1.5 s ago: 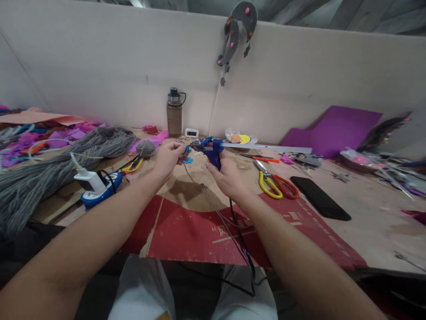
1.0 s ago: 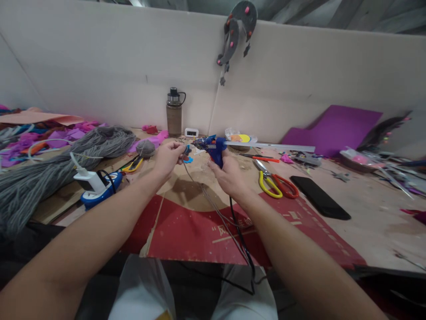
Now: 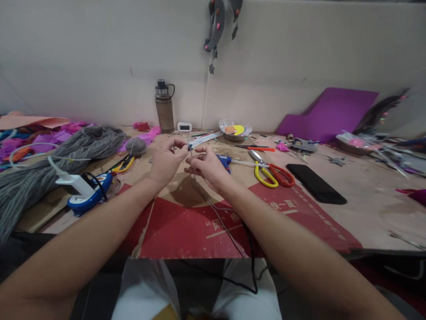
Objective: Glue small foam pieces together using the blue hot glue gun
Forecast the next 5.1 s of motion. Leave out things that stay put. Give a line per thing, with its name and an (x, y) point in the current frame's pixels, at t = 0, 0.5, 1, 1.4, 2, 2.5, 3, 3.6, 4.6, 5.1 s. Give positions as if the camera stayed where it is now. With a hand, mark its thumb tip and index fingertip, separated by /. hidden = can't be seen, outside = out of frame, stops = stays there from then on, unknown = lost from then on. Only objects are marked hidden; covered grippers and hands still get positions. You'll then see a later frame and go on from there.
small blue foam piece on gray yarn: (190, 148) (192, 151) (192, 152) (194, 154) (196, 156) (199, 157) (197, 160) (197, 161) (182, 143) (171, 136)
left hand: (186, 147)/(187, 147) (193, 147)/(188, 149) (193, 148)/(190, 150) (197, 150)/(193, 152) (201, 153)/(196, 154) (200, 154)/(200, 156) (199, 156)/(199, 159) (198, 160)/(200, 160) (181, 139)/(177, 140) (170, 132)/(166, 134)
right hand: (186, 159)/(197, 151) (196, 154)/(195, 155) (196, 155)/(195, 157) (198, 150)/(198, 153) (199, 151)/(197, 153) (201, 153)/(202, 154) (198, 156)/(199, 156) (197, 157)/(197, 158) (186, 167)/(180, 170) (176, 185)/(176, 190)

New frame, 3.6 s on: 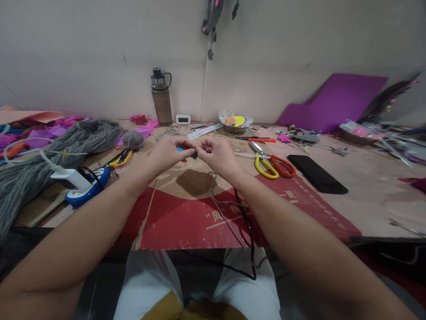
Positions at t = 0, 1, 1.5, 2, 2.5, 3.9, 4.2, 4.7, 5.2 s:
small blue foam piece on gray yarn: (195, 153) (179, 134) (167, 127) (192, 140) (194, 144) (194, 146) (195, 146) (196, 147) (195, 151)
left hand: (196, 152)/(198, 152) (178, 130)/(174, 131) (167, 123)/(163, 126) (194, 140)/(192, 140) (196, 141)/(194, 140) (198, 142)/(192, 145) (198, 142)/(193, 143) (197, 143)/(195, 145) (197, 146)/(196, 149)
right hand: (196, 149)/(195, 150) (184, 159)/(178, 163) (174, 178)/(174, 183) (193, 145)/(197, 138) (198, 142)/(198, 146) (201, 143)/(202, 146) (202, 143)/(203, 146) (201, 143)/(202, 146) (199, 146)/(199, 148)

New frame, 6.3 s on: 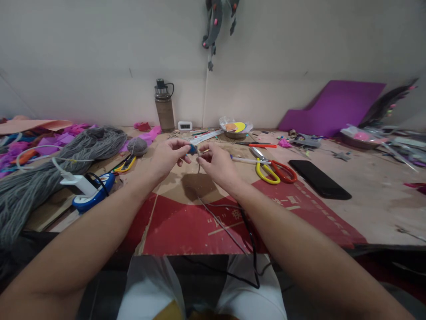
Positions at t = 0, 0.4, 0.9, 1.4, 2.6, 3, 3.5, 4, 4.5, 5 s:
blue hot glue gun: hidden hidden (220, 159) hidden (206, 135) stops
small blue foam piece on gray yarn: (193, 149) (188, 144) (180, 138) (177, 138) (180, 139) stops
left hand: (192, 147)/(192, 147) (185, 142)/(184, 142) (178, 138)/(177, 137) stops
right hand: (198, 158)/(198, 152) (200, 153)/(200, 160) (219, 168)/(224, 168) unknown

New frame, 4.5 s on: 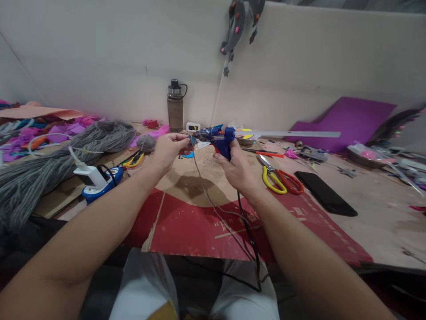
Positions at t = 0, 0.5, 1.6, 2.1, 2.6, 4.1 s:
blue hot glue gun: (221, 137) (222, 137) (229, 160) (237, 164) hidden hidden
small blue foam piece on gray yarn: (193, 140) (192, 140) (196, 140) (204, 150) (208, 152) (208, 152)
left hand: (192, 139)/(190, 138) (191, 138)/(189, 137) (195, 141)/(193, 140) (203, 150)/(202, 148) (211, 151)/(210, 150) (211, 150)/(209, 152)
right hand: (217, 153)/(216, 135) (217, 153)/(216, 134) (227, 159)/(236, 161) (201, 156)/(212, 150) (212, 150)/(212, 153) (211, 150)/(213, 155)

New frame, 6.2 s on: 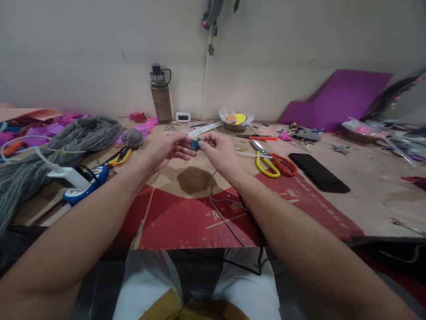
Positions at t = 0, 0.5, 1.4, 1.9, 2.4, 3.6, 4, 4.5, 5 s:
blue hot glue gun: hidden hidden hidden (217, 152) hidden (207, 123) (207, 123) (207, 124) (217, 120)
small blue foam piece on gray yarn: (195, 145) (194, 148) (182, 132) (165, 120) (169, 120) (175, 124) (175, 124) (176, 124) (172, 122)
left hand: (189, 132)/(192, 141) (195, 145)/(196, 145) (179, 131)/(178, 131) (162, 123)/(162, 121) (167, 123)/(165, 123) (174, 125)/(172, 126) (174, 125)/(172, 126) (175, 125)/(172, 126) (171, 124)/(168, 125)
right hand: (199, 142)/(199, 145) (198, 145)/(198, 148) (193, 159)/(192, 166) (216, 161)/(223, 160) unknown

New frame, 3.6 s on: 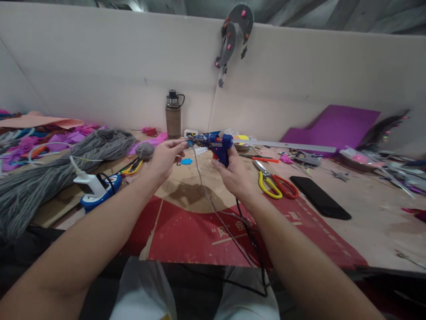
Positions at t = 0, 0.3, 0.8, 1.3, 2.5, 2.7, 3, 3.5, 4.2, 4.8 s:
blue hot glue gun: (218, 144) (218, 144) (219, 144) (228, 142) hidden hidden hidden hidden hidden hidden
small blue foam piece on gray yarn: (190, 142) (190, 142) (190, 143) (187, 140) (204, 154) (205, 154) (206, 156) (204, 160) (208, 160) (206, 164)
left hand: (189, 143)/(186, 144) (189, 143)/(187, 144) (190, 143)/(187, 144) (186, 142)/(183, 142) (205, 153)/(202, 153) (207, 153)/(205, 152) (209, 154)/(206, 154) (208, 157)/(202, 158) (206, 155)/(208, 157) (204, 157)/(203, 163)
right hand: (214, 159)/(213, 143) (214, 159)/(214, 138) (215, 159)/(214, 139) (219, 155)/(221, 147) (209, 154)/(208, 157) (209, 153)/(209, 157) (209, 153)/(210, 158) (207, 156)/(209, 159) (211, 155)/(211, 158) (208, 161)/(207, 163)

